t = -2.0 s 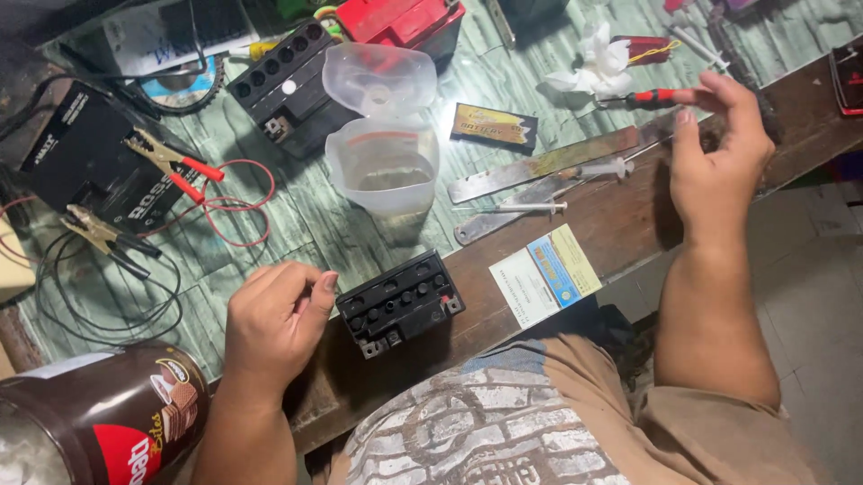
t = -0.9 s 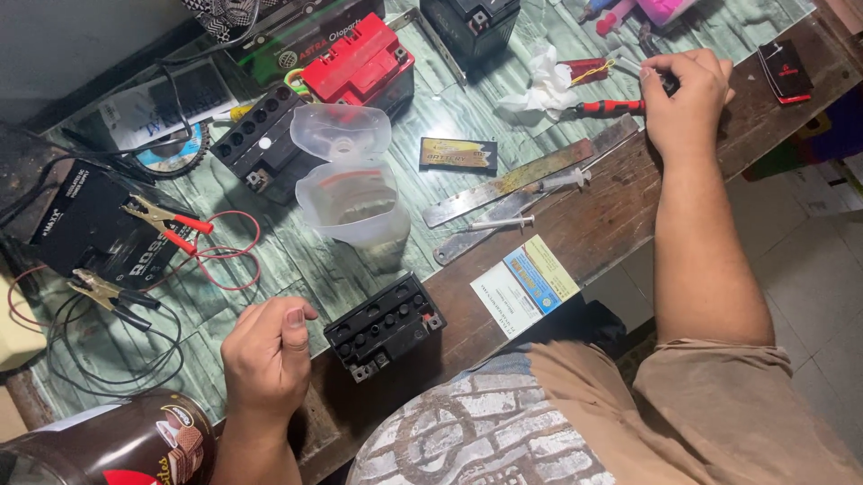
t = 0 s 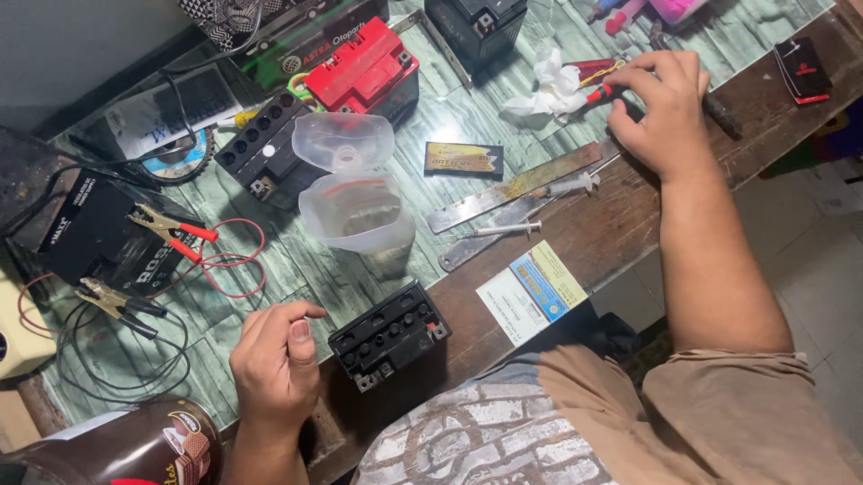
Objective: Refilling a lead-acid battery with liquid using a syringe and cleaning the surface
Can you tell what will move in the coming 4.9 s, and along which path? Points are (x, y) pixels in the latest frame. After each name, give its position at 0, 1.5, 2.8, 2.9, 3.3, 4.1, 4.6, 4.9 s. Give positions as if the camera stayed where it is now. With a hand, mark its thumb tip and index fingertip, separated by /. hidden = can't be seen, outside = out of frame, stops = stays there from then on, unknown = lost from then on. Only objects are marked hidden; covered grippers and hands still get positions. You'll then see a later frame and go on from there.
metal strip with yellow and rust stains: (515, 187) (519, 168) (463, 322) (461, 321) (453, 325) (466, 314) (453, 326) (448, 320)
left hand: (299, 325)/(322, 318) (274, 332)/(302, 321) (381, 384)/(324, 324) (373, 382)/(326, 323) (374, 379)/(331, 323) stops
right hand: (622, 106)/(610, 85) (477, 206)/(457, 182) (484, 317)/(448, 312) (485, 317)/(444, 311) (479, 312)/(431, 313) (454, 314)/(411, 314) (464, 323)/(427, 317) (473, 296)/(440, 304)

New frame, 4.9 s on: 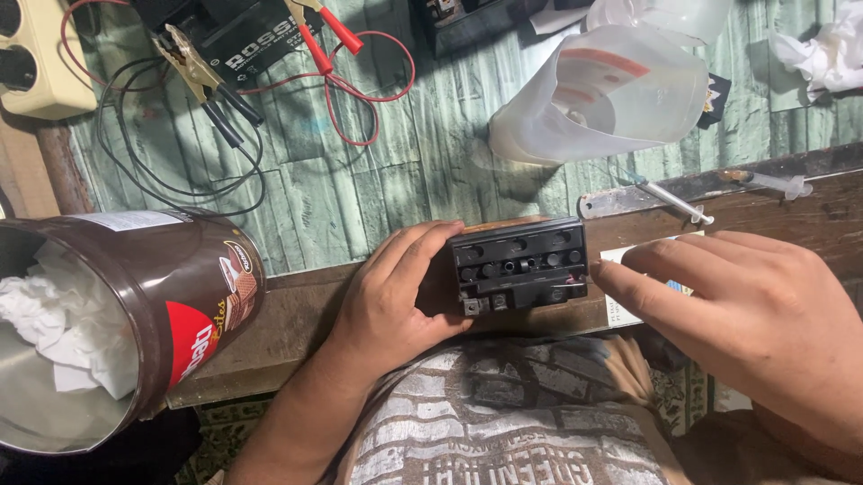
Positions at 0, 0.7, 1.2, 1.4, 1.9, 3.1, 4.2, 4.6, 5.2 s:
metal strip with yellow and rust stains: (567, 276) (555, 258) (559, 255) (548, 260) (546, 259) (624, 281) (622, 290) (650, 290) (698, 289)
large crumpled white tissue: (825, 54) (825, 54) (825, 54) (825, 54) (825, 54) (825, 54) (825, 54) (828, 48) (606, 226)
right hand: (656, 276)/(613, 267) (641, 275)/(577, 246) (611, 279)/(585, 244) (611, 276)/(569, 245) (582, 277)/(569, 242) (550, 287)/(568, 280) (531, 301)/(564, 276) outside (655, 253)/(652, 234)

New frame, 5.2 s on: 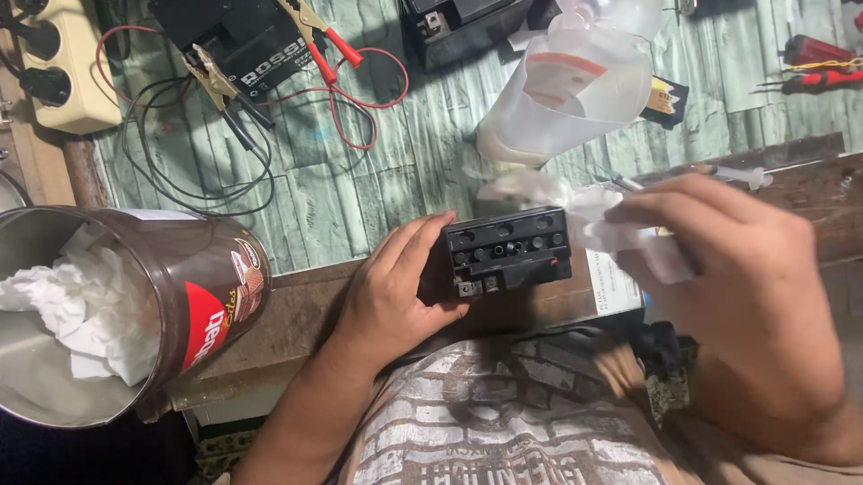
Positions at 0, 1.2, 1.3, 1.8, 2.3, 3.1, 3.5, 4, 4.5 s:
small black battery: (507, 252) (482, 255) (480, 256) (501, 253) (507, 252) (507, 253) (507, 254) (490, 267) (490, 267)
metal strip with yellow and rust stains: (663, 259) (647, 192) (644, 189) (548, 235) hidden hidden hidden hidden hidden
large crumpled white tissue: (580, 209) (522, 209) (520, 207) (475, 186) (534, 173) (582, 188) (563, 210) (532, 247) (521, 286)
left hand: (469, 295)/(449, 217) (477, 295)/(449, 217) (477, 293)/(449, 217) (479, 300)/(447, 217) (471, 296)/(446, 216) (473, 293)/(446, 216) (469, 294)/(444, 216) (497, 320)/(437, 208) (465, 325)/(434, 267)
right hand: (624, 231)/(620, 213) (534, 263)/(515, 252) (527, 261)/(516, 251) (517, 192)/(512, 161) (594, 170)/(595, 169) (660, 163)/(650, 168) (616, 209)/(615, 212) (574, 278)/(559, 276) (581, 304)/(563, 289)

